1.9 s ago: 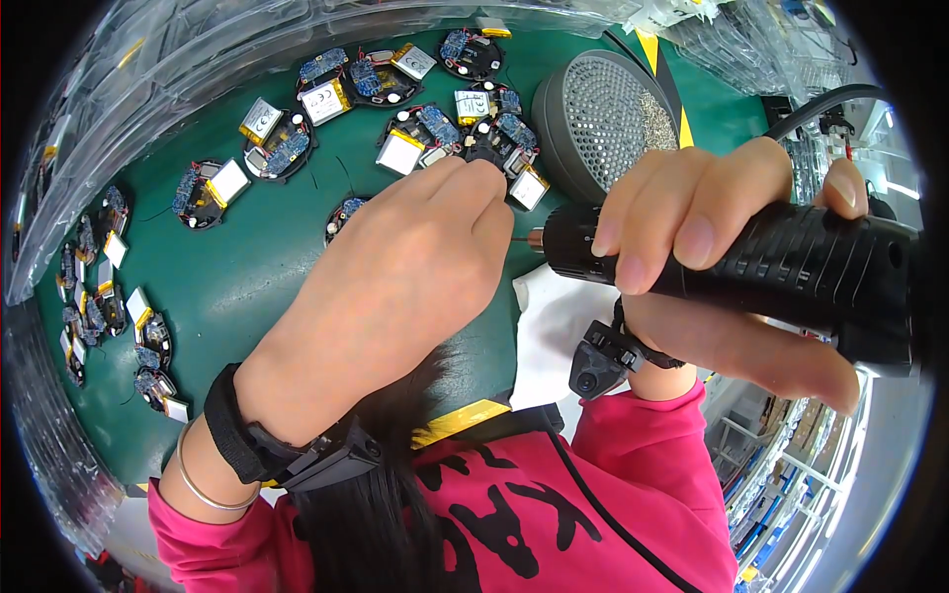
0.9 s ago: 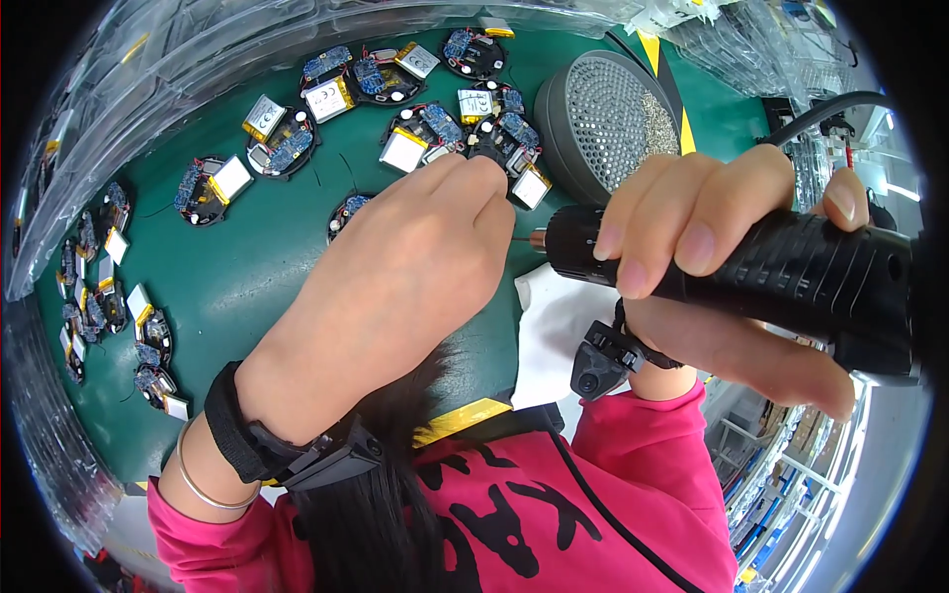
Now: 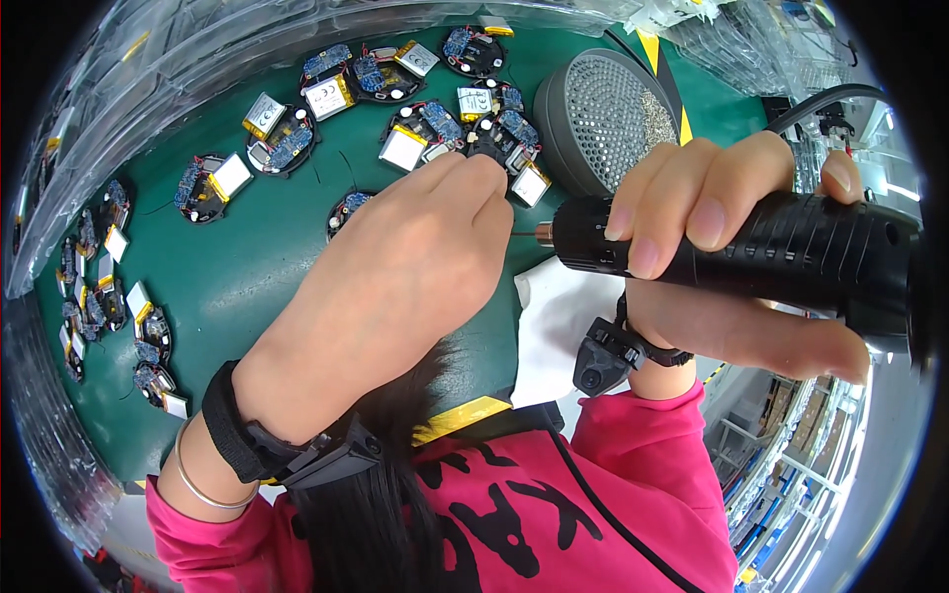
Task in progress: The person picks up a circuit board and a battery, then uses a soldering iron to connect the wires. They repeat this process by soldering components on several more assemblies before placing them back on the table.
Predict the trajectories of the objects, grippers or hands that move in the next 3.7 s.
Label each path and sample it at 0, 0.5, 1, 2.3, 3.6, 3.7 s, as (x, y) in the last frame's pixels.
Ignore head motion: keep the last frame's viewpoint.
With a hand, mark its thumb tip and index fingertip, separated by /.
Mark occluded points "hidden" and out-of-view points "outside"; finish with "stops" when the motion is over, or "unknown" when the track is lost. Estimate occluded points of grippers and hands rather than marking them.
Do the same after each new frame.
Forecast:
black electric screwdriver: (749, 248) (746, 250) (742, 253) (737, 249) (775, 239) (767, 220)

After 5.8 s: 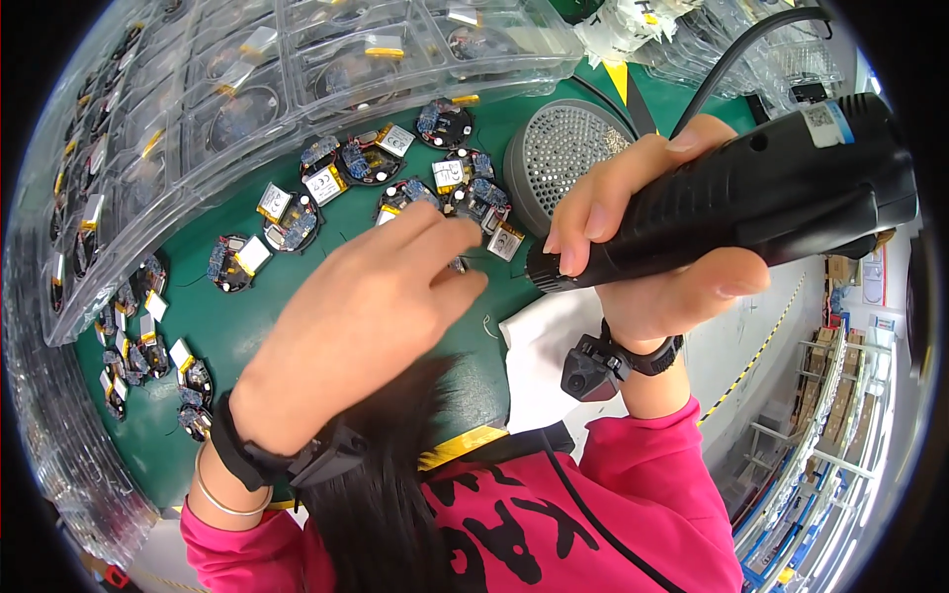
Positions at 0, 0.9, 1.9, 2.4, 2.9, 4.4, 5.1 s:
black electric screwdriver: hidden (705, 179) (675, 173) (702, 163) (702, 163) (703, 156) (680, 168)
round circuit assembly with battery: hidden hidden (449, 287) (449, 287) (447, 300) (489, 28) (474, 71)
round circuit assembly with battery: (482, 208) (482, 208) (482, 208) (482, 208) (482, 208) (412, 23) hidden
left hand: (437, 307)/(464, 285) (382, 371)/(391, 348) unknown

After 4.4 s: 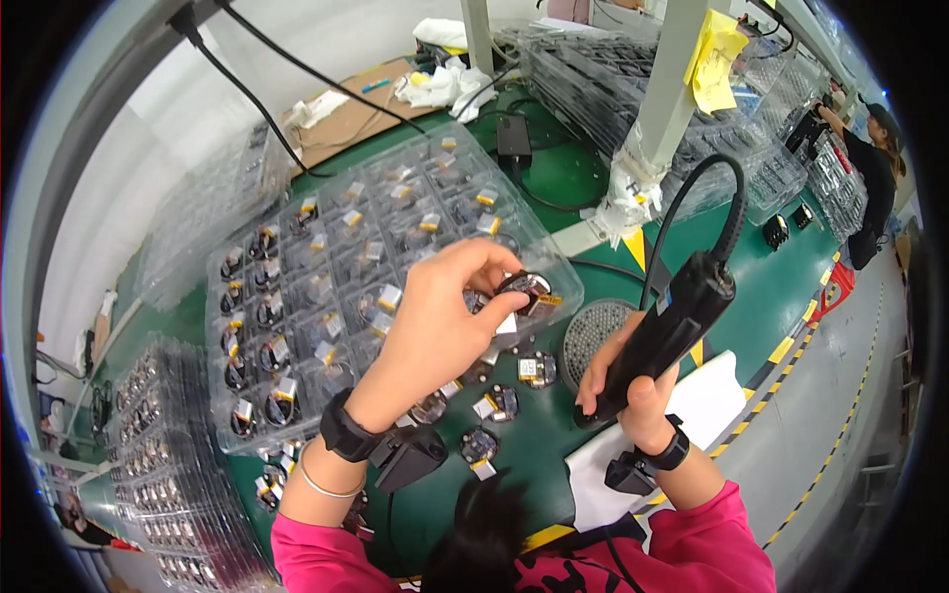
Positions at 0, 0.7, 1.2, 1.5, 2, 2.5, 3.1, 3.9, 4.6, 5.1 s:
round circuit assembly with battery: (525, 292) (525, 307) (521, 313) (525, 309) (524, 308) (531, 301) (532, 300) (531, 304) (521, 301) (521, 301)
round circuit assembly with battery: (482, 301) hidden hidden hidden hidden hidden hidden hidden (501, 242) (500, 255)
left hand: (519, 301)/(510, 273) (520, 313)/(506, 289) (519, 318)/(505, 292) (518, 314)/(504, 288) (516, 314)/(501, 287) (537, 307)/(525, 282) (540, 306)/(528, 282) (540, 313)/(528, 285) (514, 223)/(513, 203) (539, 414)/(546, 383)
right hand: (647, 393)/(622, 331) (646, 398)/(620, 339) (633, 394)/(608, 342) (636, 391)/(610, 339) (636, 393)/(612, 339) (667, 375)/(637, 326) (670, 371)/(636, 326) (660, 374)/(633, 327) (646, 386)/(617, 332) (644, 396)/(613, 337)

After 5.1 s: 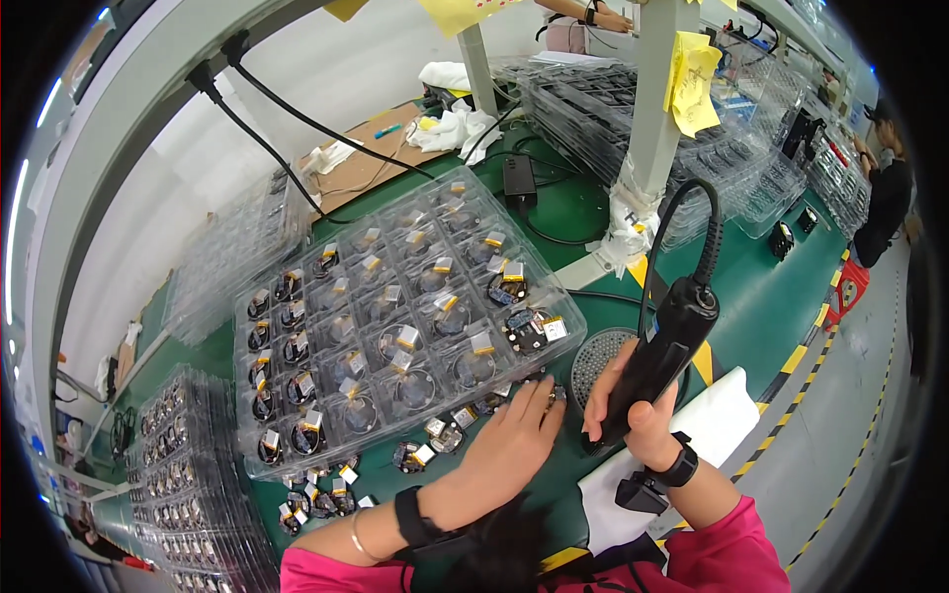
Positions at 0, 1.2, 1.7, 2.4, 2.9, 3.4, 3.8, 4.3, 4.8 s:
black electric screwdriver: (657, 360) (662, 356) (661, 357) (658, 359) (660, 356) (661, 357) (664, 357) (649, 351) (676, 335)
round circuit assembly with battery: hidden (551, 430) (549, 458) (473, 356) stops
round circuit assembly with battery: hidden (547, 392) (550, 421) (442, 315) stops
round circuit assembly with battery: (508, 435) (508, 435) (508, 435) (508, 435) (521, 446) (411, 384) stops
round circuit assembly with battery: hidden hidden hidden hidden (376, 517) (376, 517) (376, 517) (405, 507) (433, 495)
left hand: (552, 438)/(558, 409) (554, 453)/(563, 415) (554, 480)/(562, 445) (451, 344)/(440, 300) (517, 474)/(523, 459) (400, 403)/(398, 385) (407, 518)/(387, 474) (480, 493)/(442, 438) (625, 587)/(647, 548)
right hand: (642, 412)/(617, 360) (650, 406)/(621, 355) (651, 406)/(623, 356) (651, 412)/(622, 354) (659, 400)/(630, 351) (659, 398)/(628, 348) (661, 404)/(631, 352) (663, 369)/(626, 330) (708, 355)/(643, 309)

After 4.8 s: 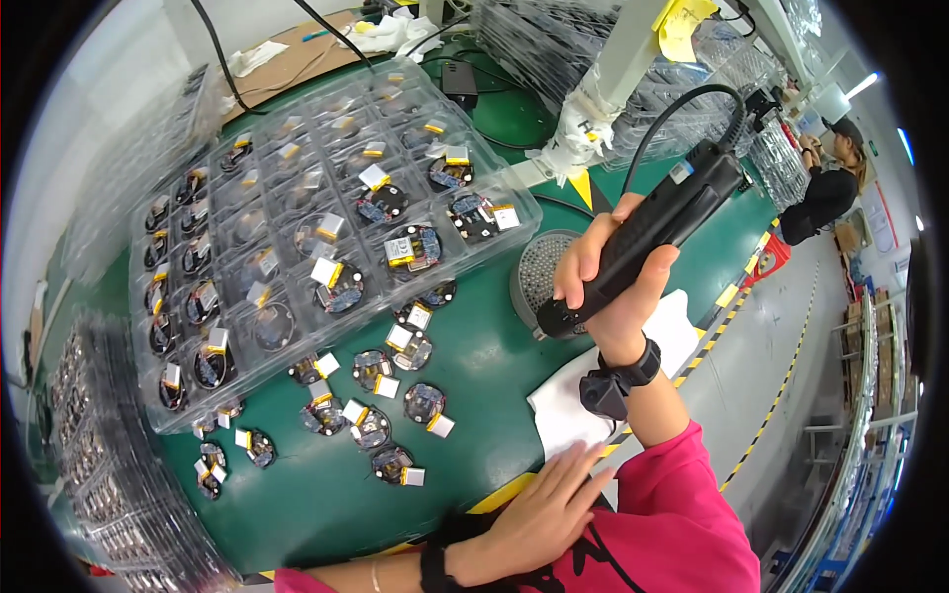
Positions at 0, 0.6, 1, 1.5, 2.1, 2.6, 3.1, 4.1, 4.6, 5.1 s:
black electric screwdriver: (647, 234) (700, 196) (676, 232) (647, 251) (663, 268) (610, 293) (595, 303) (596, 297) (603, 307) (592, 320)
round circuit assembly with battery: (424, 403) (424, 403) (455, 385) (491, 364) (492, 359) stops
left hand: (587, 514)/(605, 470) (543, 430)/(559, 390) (457, 365)/(450, 319) (474, 407)/(479, 377) (487, 401)/(495, 363) (488, 382)/(498, 360) (484, 379)/(494, 352) (484, 379)/(495, 353) (482, 374)/(494, 349) (480, 373)/(493, 348)
right hand: (684, 254)/(606, 207) (784, 212)/(696, 140) (727, 311)/(657, 188) (723, 331)/(651, 191) (760, 315)/(678, 187) (679, 356)/(611, 248) (659, 380)/(596, 247) (678, 365)/(598, 244) (679, 386)/(609, 241) (651, 420)/(585, 271)

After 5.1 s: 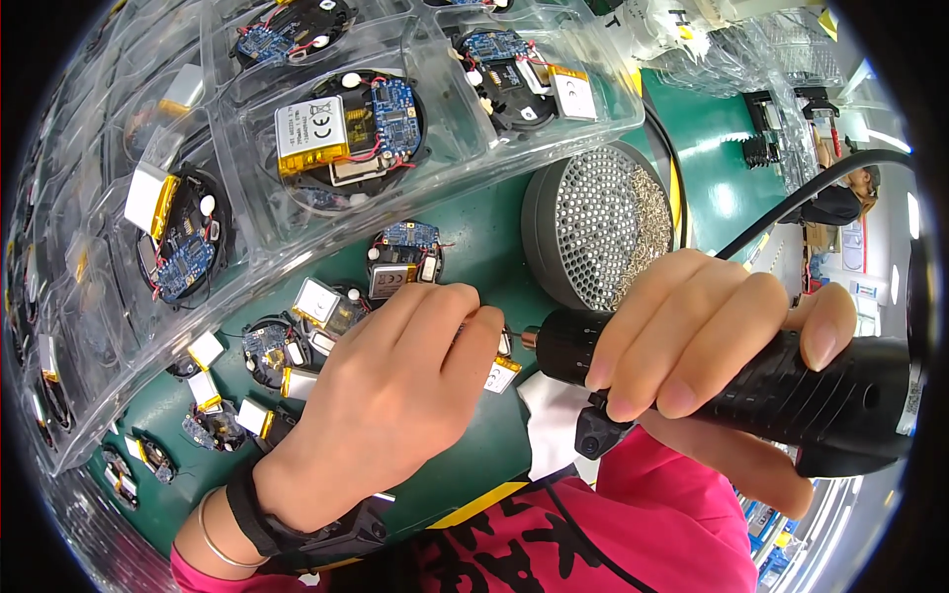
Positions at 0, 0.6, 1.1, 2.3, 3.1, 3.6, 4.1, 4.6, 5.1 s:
black electric screwdriver: (741, 382) (733, 380) (725, 377) (720, 332) (713, 320) (711, 322) (706, 347) stops
left hand: (455, 347)/(486, 316) (456, 357)/(481, 306) (460, 355)/(477, 333) (454, 373)/(478, 335) (458, 400)/(474, 346) (457, 356)/(472, 344) (454, 354)/(473, 343) (467, 369)/(480, 346) (470, 399)/(476, 344)
right hand: (753, 545)/(837, 354) (763, 554)/(842, 331) (722, 577)/(807, 341) (804, 516)/(832, 229) (838, 476)/(802, 189) (848, 465)/(809, 190) (852, 461)/(830, 209) (863, 449)/(835, 187) (868, 456)/(849, 191)

